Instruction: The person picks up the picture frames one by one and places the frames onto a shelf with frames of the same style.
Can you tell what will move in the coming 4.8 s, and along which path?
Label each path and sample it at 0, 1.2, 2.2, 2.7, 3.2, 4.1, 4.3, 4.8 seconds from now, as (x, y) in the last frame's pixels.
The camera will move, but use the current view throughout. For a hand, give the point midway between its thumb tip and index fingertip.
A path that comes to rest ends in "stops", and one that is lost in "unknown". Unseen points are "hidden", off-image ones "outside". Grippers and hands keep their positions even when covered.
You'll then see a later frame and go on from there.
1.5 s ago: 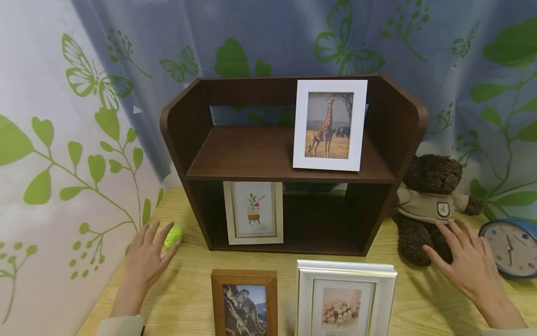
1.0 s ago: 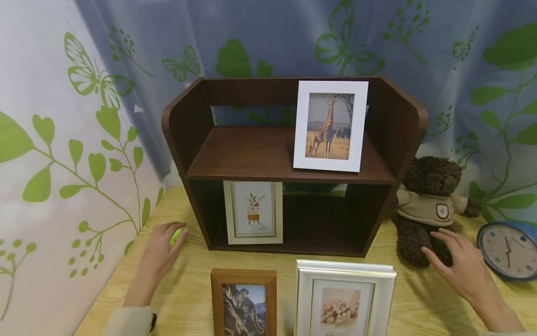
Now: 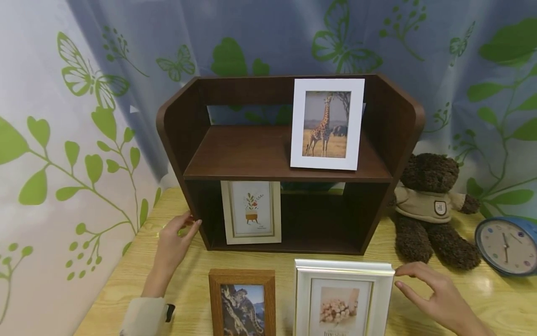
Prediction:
white picture frame with flower bouquet photo: (340, 307) (339, 307) (340, 306) (341, 301) (339, 291) (337, 258) (336, 250) (331, 234)
right hand: (387, 274) (370, 309) (370, 306) (370, 303) (370, 294) (368, 262) (366, 255) (359, 239)

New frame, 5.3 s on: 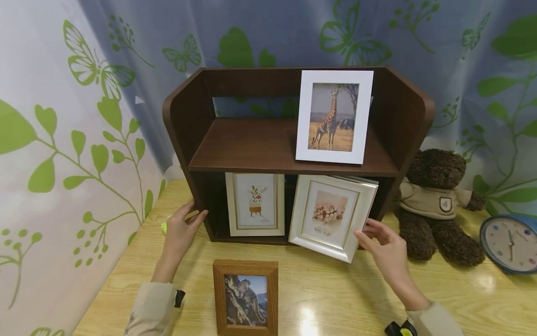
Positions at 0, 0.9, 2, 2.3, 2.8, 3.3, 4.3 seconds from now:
white picture frame with flower bouquet photo: (330, 217) (324, 212) (320, 208) stops
right hand: (356, 222) (348, 215) (346, 206) (346, 205) (346, 205) (346, 207) (353, 223)

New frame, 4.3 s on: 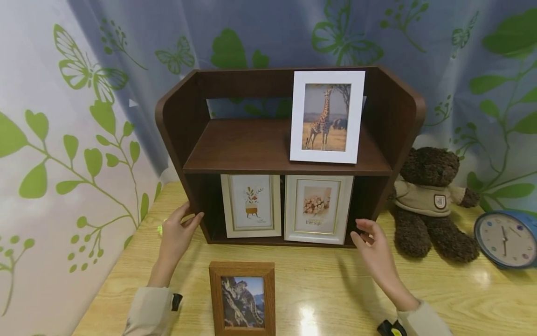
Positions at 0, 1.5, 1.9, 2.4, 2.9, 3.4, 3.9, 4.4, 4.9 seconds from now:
brown wooden picture frame with leopard photo: (243, 301) (243, 301) (243, 301) (243, 302) (244, 299) (246, 296) (249, 292) (249, 281) (249, 258)
left hand: (204, 206) (202, 238) (216, 273) (223, 293) (222, 290) (225, 284) (226, 280) (227, 271) (222, 253)
right hand: (349, 222) (370, 203) stops

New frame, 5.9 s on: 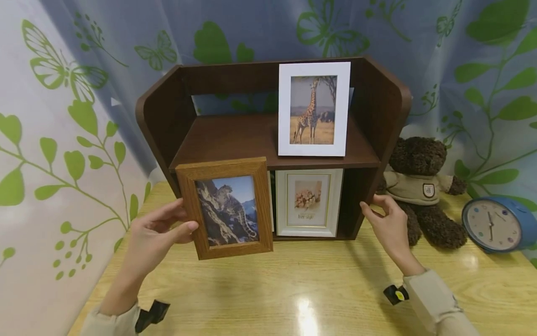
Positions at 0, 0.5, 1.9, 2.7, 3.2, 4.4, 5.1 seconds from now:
brown wooden picture frame with leopard photo: (227, 209) (215, 176) (220, 114) (226, 115) stops
left hand: (196, 211) (184, 180) (193, 121) (200, 117) (203, 117) (203, 117) (203, 122)

